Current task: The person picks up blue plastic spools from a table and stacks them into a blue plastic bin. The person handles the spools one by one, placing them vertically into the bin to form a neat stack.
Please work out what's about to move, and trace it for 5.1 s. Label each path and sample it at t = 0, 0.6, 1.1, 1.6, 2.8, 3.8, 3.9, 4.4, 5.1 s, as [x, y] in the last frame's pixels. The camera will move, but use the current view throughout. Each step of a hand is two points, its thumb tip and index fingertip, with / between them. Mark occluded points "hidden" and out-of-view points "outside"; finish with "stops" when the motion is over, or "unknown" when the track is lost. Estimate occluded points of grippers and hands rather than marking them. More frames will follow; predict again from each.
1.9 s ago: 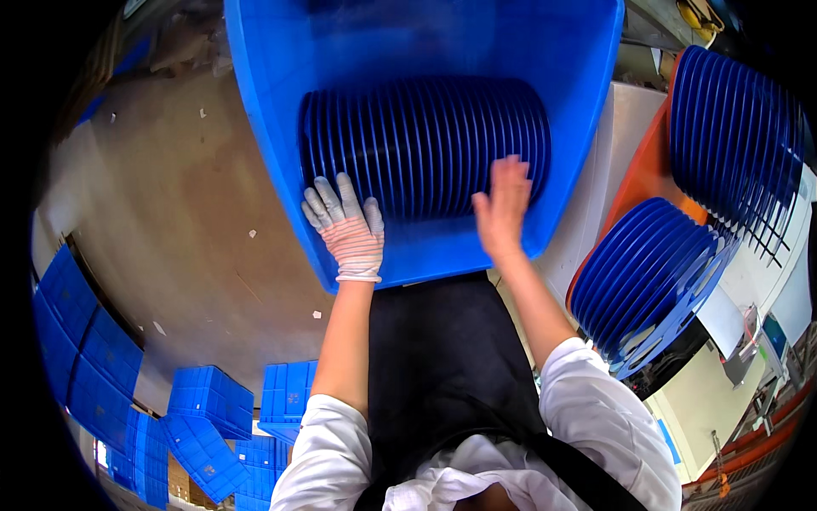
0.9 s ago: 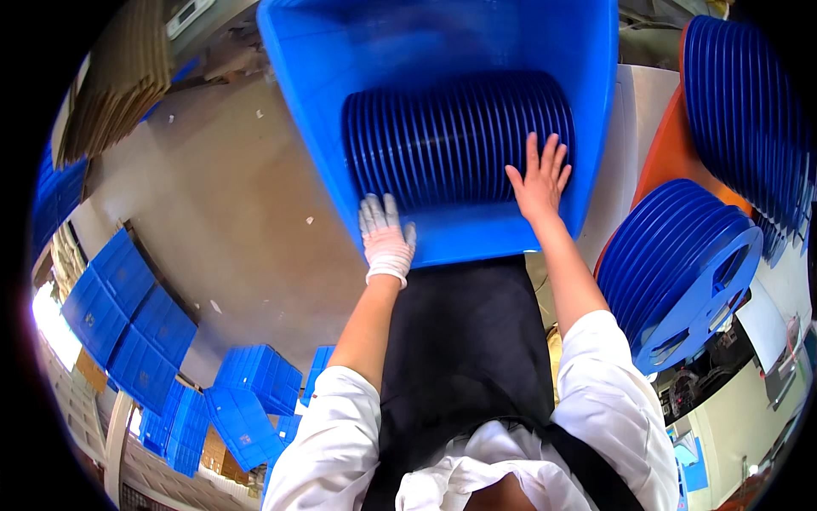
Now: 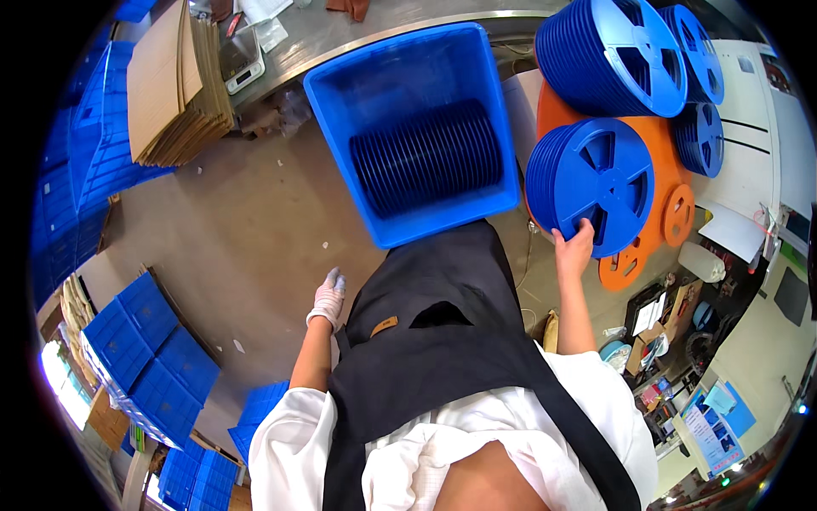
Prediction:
stack of blue plastic spools: [591, 188] [595, 183] [588, 180] [583, 185] [488, 287] [576, 298] [577, 297] [625, 266] [620, 261]
blue plastic spool: hidden hidden hidden hidden hidden hidden hidden [523, 216] [450, 153]
left hand: [341, 280]/[336, 271] [328, 270]/[322, 260] [355, 271]/[347, 259] [405, 299]/[395, 289] [296, 311]/[275, 286] [454, 350]/[473, 340] [458, 349]/[478, 340] [445, 299]/[449, 282] [398, 204]/[403, 195]
right hand: [553, 233]/[579, 218] [565, 242]/[576, 226] [580, 259]/[587, 229] [576, 261]/[574, 245] [612, 399]/[575, 398] [658, 380]/[640, 368] [659, 377]/[641, 364] [696, 310]/[679, 275] [681, 290]/[662, 267]

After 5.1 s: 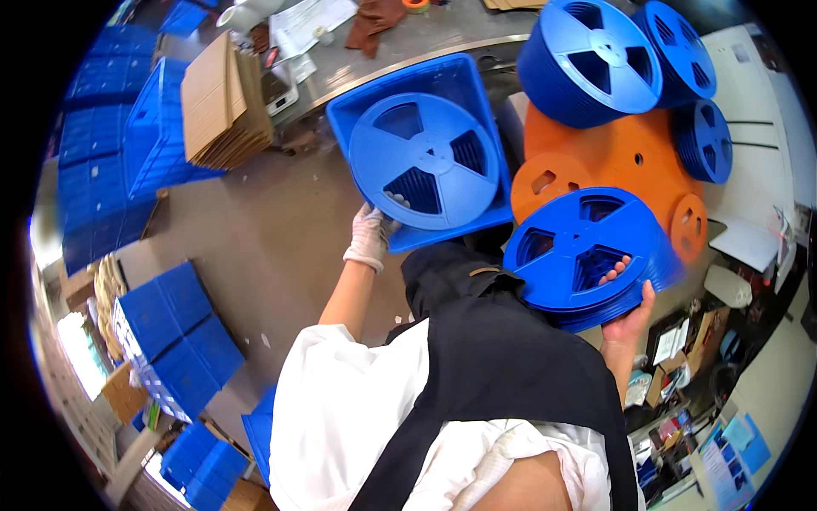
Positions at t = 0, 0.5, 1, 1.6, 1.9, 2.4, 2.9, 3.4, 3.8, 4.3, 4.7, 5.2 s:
stack of blue plastic spools: [587, 255] [594, 274] [596, 281] [606, 246] [592, 250] [597, 273] [589, 272] [594, 275] [598, 272] [603, 246] [602, 257] [583, 265]
blue plastic spool: [425, 161] [457, 122] [467, 126] hidden hidden hidden hidden hidden hidden hidden hidden hidden
blue plastic spool: hidden hidden hidden hidden [595, 243] [500, 160] [440, 157] [452, 122] [475, 130] hidden hidden hidden
blue plastic spool: hidden hidden hidden hidden hidden hidden hidden hidden hidden [601, 237] [548, 181] [466, 167]
left hand: [382, 201]/[388, 195] [443, 138]/[446, 135] [464, 137]/[456, 133] [512, 234]/[535, 231] [491, 235]/[518, 230] [437, 216]/[444, 204] [426, 196]/[425, 189] [456, 146]/[450, 142] [469, 151]/[454, 143] [512, 231]/[542, 233] [468, 229]/[481, 220] [419, 214]/[423, 205]
right hand: [648, 281]/[627, 258] [641, 318]/[626, 293] [636, 327]/[623, 303] [676, 336]/[660, 313] [675, 325]/[657, 292] [649, 302]/[628, 274] [634, 300]/[623, 286] [626, 312]/[619, 299] [620, 317]/[617, 303] [666, 322]/[654, 297] [661, 292]/[643, 264] [637, 302]/[626, 284]

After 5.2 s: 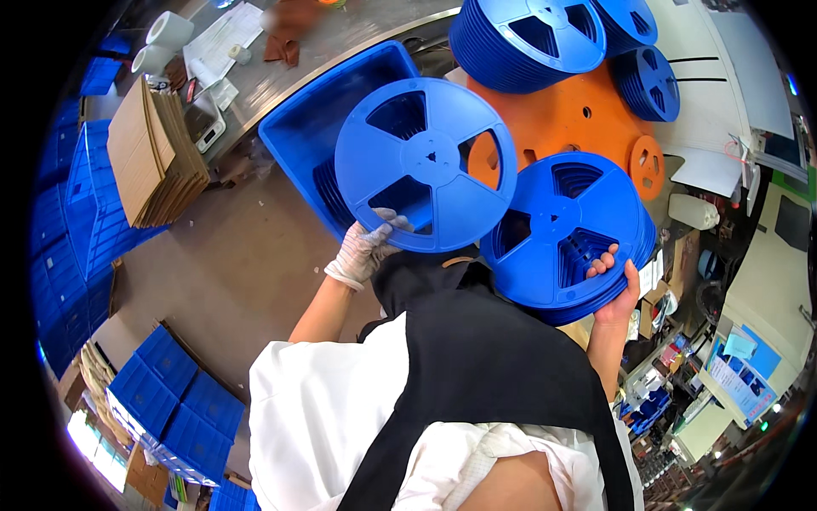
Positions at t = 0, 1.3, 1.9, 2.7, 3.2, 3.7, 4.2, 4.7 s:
stack of blue plastic spools: [568, 236] [591, 211] [572, 212] [579, 233] [583, 228] [599, 222] [572, 236] [578, 244]
blue plastic spool: hidden hidden hidden hidden [583, 222] [512, 152] [417, 153] [388, 124]
left hand: [389, 225]/[390, 214] [478, 229]/[511, 209] [468, 239]/[490, 233] [585, 272]/[611, 238] [483, 240]/[508, 208] [448, 235]/[462, 220] [392, 215]/[393, 205] [400, 148]/[396, 142]
right hand: [629, 261]/[614, 246] [668, 277]/[654, 264] [667, 286]/[650, 272] [660, 303]/[637, 291] [671, 271]/[650, 262] [649, 234]/[628, 216] [630, 249]/[614, 238] [619, 269]/[608, 257]

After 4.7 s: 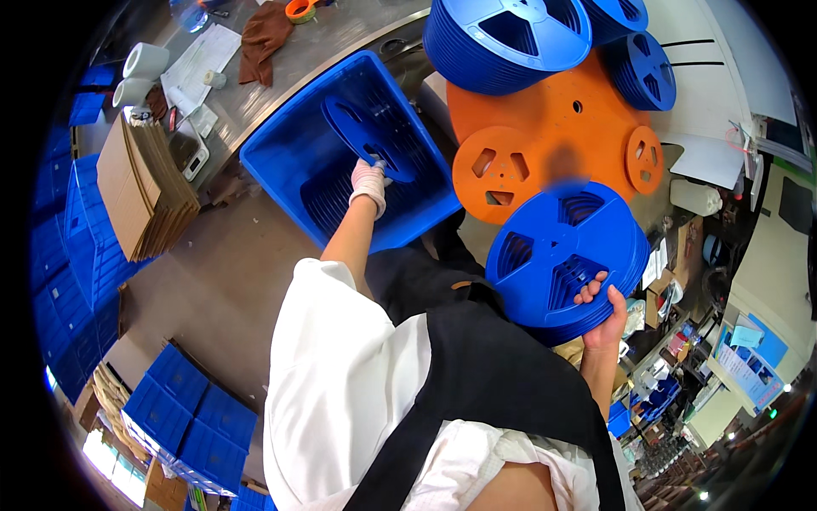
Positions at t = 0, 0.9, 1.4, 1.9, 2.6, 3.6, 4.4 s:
stack of blue plastic spools: [568, 262] [576, 250] [570, 244] [579, 271] [561, 262] [589, 228] [596, 269]
blue plastic spool: hidden hidden [568, 238] [457, 183] [356, 159] hidden hidden
left hand: [383, 163]/[378, 157] [417, 204]/[406, 172] [460, 250]/[479, 240] [403, 258]/[408, 242] [366, 187]/[360, 177] [467, 248]/[502, 233] [437, 276]/[447, 264]
right hand: [612, 288]/[601, 275] [643, 307]/[629, 292] [663, 311]/[647, 297] [626, 277]/[605, 261] [610, 278]/[594, 266] [680, 291]/[655, 279] [658, 289]/[624, 269]

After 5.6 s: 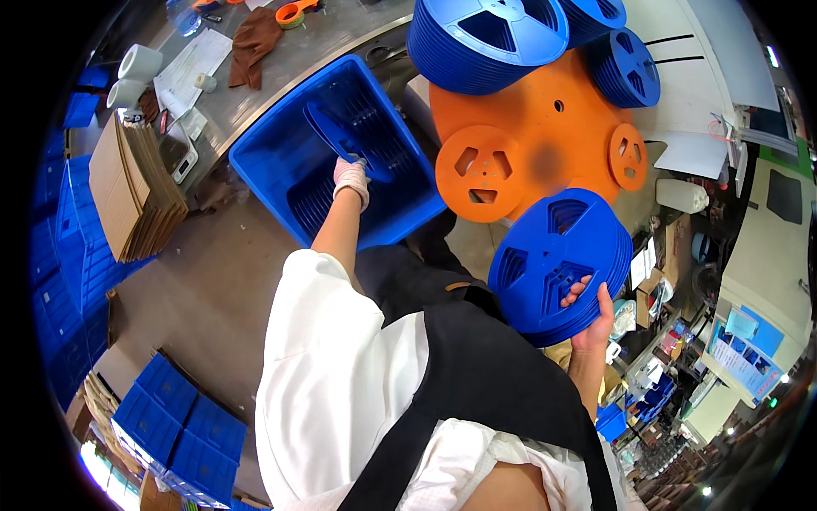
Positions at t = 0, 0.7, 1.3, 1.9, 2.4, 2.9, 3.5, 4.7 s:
stack of blue plastic spools: [560, 266] [559, 233] [553, 234] [545, 255] [552, 238] [569, 246] [561, 249] [546, 221]
blue plastic spool: hidden hidden hidden hidden [548, 233] [426, 180] [326, 173] hidden
left hand: [367, 161]/[356, 155] [425, 244]/[441, 211] [448, 273]/[475, 230] [509, 250]/[521, 211] [443, 262]/[467, 250] [370, 244]/[379, 232] [331, 198]/[331, 192] [439, 237]/[470, 228]
right hand: [605, 283]/[586, 279] [654, 294]/[628, 284] [662, 301]/[635, 295] [647, 313]/[616, 310] [662, 250]/[628, 239] [616, 239]/[593, 241] [605, 247]/[585, 252] [657, 275]/[631, 271]

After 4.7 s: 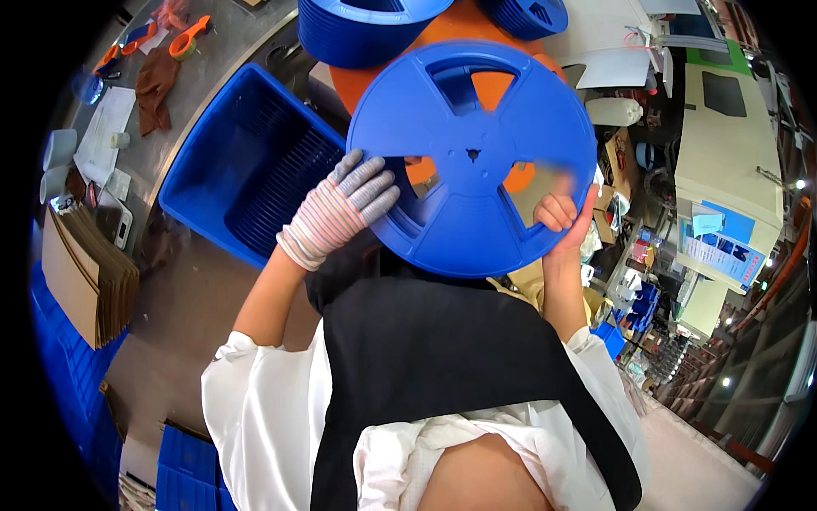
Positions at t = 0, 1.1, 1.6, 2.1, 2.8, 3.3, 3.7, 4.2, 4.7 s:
stack of blue plastic spools: [472, 160] [483, 186] [480, 195] [481, 155] [467, 158] [508, 205] [491, 207] [486, 203] [476, 148]
blue plastic spool: [471, 158] [251, 201] [253, 160] hidden hidden hidden hidden hidden hidden
blue plastic spool: hidden hidden hidden hidden [444, 158] [340, 165] [262, 204] [256, 164] hidden
left hand: [370, 206]/[396, 188] [268, 225]/[263, 218] [272, 173]/[263, 171] [320, 186]/[304, 153] [352, 214]/[360, 199] [313, 246]/[315, 239] [276, 232]/[270, 225] [275, 180]/[267, 177] [326, 180]/[310, 150]
right hand: [601, 183]/[573, 184] [536, 174]/[509, 190] [528, 185]/[502, 203] [579, 188]/[543, 194] [583, 143]/[525, 139] [513, 190]/[518, 195] [516, 196]/[512, 198] [544, 177]/[519, 198] [587, 187]/[566, 198]

